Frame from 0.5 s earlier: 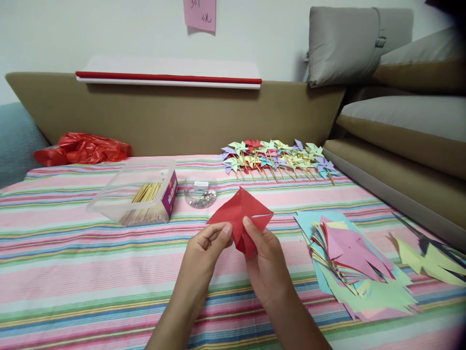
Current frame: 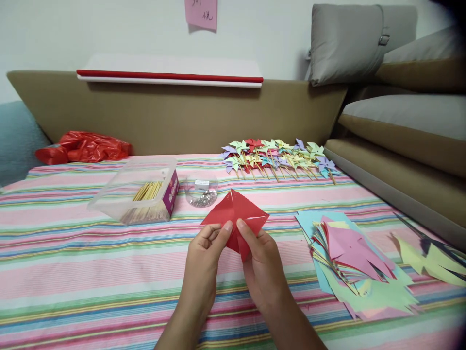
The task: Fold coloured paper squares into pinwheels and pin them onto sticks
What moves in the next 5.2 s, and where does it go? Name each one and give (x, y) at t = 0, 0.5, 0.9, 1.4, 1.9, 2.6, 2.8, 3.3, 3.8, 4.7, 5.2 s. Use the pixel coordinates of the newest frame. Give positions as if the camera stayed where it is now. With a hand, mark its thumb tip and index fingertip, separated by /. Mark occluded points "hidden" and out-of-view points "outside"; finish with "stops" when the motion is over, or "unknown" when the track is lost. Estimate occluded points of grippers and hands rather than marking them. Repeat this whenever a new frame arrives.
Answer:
red paper pinwheel: (235, 221) (216, 216) (219, 218) (231, 221) (233, 221) (233, 222) (233, 222) (233, 222) (232, 221) (227, 219) (228, 220)
left hand: (233, 225)/(231, 229) (215, 217)/(216, 222) (218, 218)/(217, 226) (228, 223)/(226, 232) (232, 224)/(228, 235) (232, 224)/(228, 237) (232, 224)/(229, 236) (231, 224)/(227, 234) (231, 225)/(229, 233) (227, 223)/(222, 231) (230, 224)/(223, 233)
right hand: (239, 220)/(234, 220) (259, 227)/(267, 213) (236, 243)/(228, 244) (240, 229)/(238, 230) stops

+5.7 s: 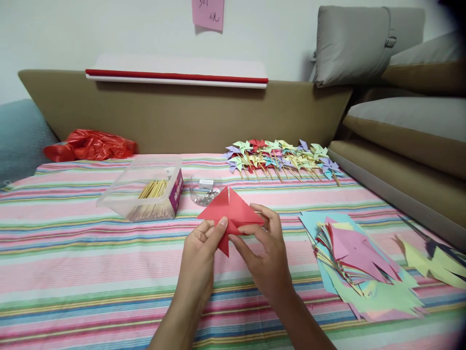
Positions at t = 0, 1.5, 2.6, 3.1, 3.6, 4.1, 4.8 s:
red paper pinwheel: (229, 217) (243, 219) (232, 219) (238, 221) (240, 220) (242, 220) (256, 217)
left hand: (228, 218)/(225, 229) (240, 223)/(238, 226) (231, 219)/(226, 226) (240, 223)/(235, 230) (242, 224)/(235, 232) (243, 224)/(234, 237) (247, 228)/(240, 218)
right hand: (234, 235)/(236, 235) (244, 222)/(239, 220) (249, 228)/(245, 229) (247, 228)/(246, 231) (247, 227)/(250, 226) (245, 228)/(254, 214) (257, 219)/(253, 218)

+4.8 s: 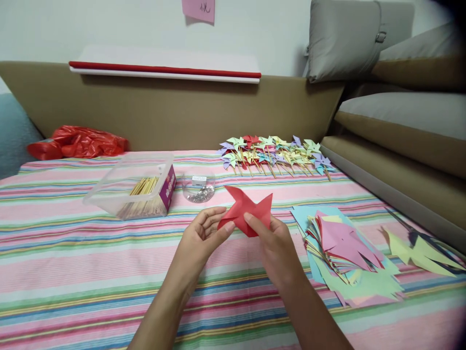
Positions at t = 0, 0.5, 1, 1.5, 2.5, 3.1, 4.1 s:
red paper pinwheel: (245, 212) (233, 214) (218, 213) (217, 214) (229, 216) (230, 216) (222, 214)
left hand: (235, 223)/(230, 213) (232, 219)/(232, 220) (217, 213)/(217, 219) (219, 213)/(219, 219) (230, 219)/(229, 227) (231, 219)/(227, 228) (222, 221)/(226, 227)
right hand: (246, 214)/(242, 213) (236, 215)/(232, 213) (252, 214)/(249, 205) (237, 230)/(230, 229) (238, 221)/(238, 223) (239, 221)/(239, 224) (226, 218)/(223, 216)

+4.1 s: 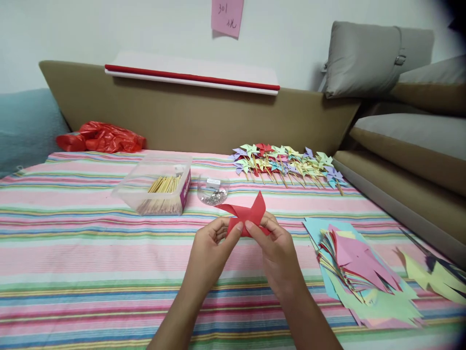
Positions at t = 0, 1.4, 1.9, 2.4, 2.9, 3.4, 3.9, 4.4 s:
red paper pinwheel: (244, 217) (114, 198) (129, 197) (145, 196) (213, 211) (224, 212) (220, 211) (220, 211)
left hand: (245, 223)/(248, 230) (110, 202)/(117, 205) (125, 201)/(133, 200) (143, 199)/(148, 200) (215, 215)/(213, 222) (227, 216)/(224, 221) (221, 216)/(219, 217) (221, 215)/(219, 219)
right hand: (248, 221)/(244, 219) (210, 194)/(214, 193) (210, 197)/(212, 194) (251, 216)/(251, 224) (270, 267)/(264, 244) (262, 268)/(265, 243) (304, 248)/(294, 231) (282, 273)/(273, 248)

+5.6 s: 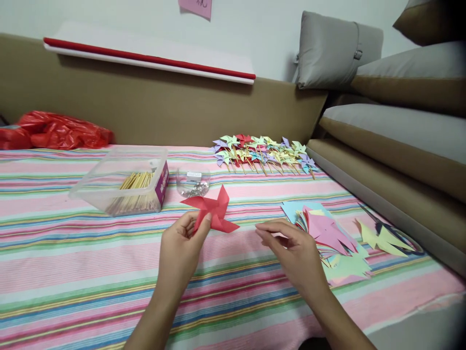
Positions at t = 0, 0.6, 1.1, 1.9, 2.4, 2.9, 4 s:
red paper pinwheel: (211, 211) (234, 220) (237, 222) (240, 224) (242, 226) (243, 226) (240, 231)
small metal thumbtack: (256, 228) (240, 231) (241, 229) (243, 230) hidden hidden hidden
left hand: (213, 216)/(211, 225) (233, 227)/(230, 238) (238, 231)/(233, 236) (239, 231)/(237, 237) (241, 232)/(237, 238) (240, 233)/(237, 238) (233, 235)/(237, 233)
right hand: (261, 230)/(256, 230) (245, 232)/(241, 234) (246, 230)/(242, 233) (248, 229)/(262, 217) (247, 229)/(244, 222) (248, 227)/(243, 225) (244, 229)/(241, 231)

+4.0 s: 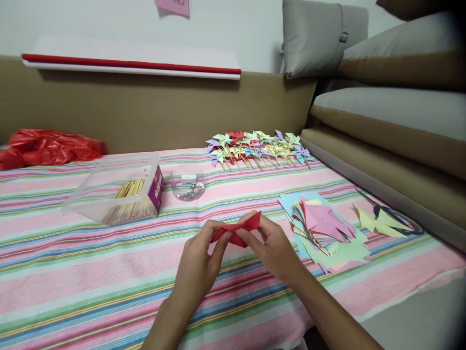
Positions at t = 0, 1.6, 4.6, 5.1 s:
red paper pinwheel: (234, 229) (261, 200) (314, 178) (261, 168)
right hand: (238, 228)/(235, 230) (263, 200)/(257, 202) (320, 181)/(311, 182) (266, 177)/(264, 178)

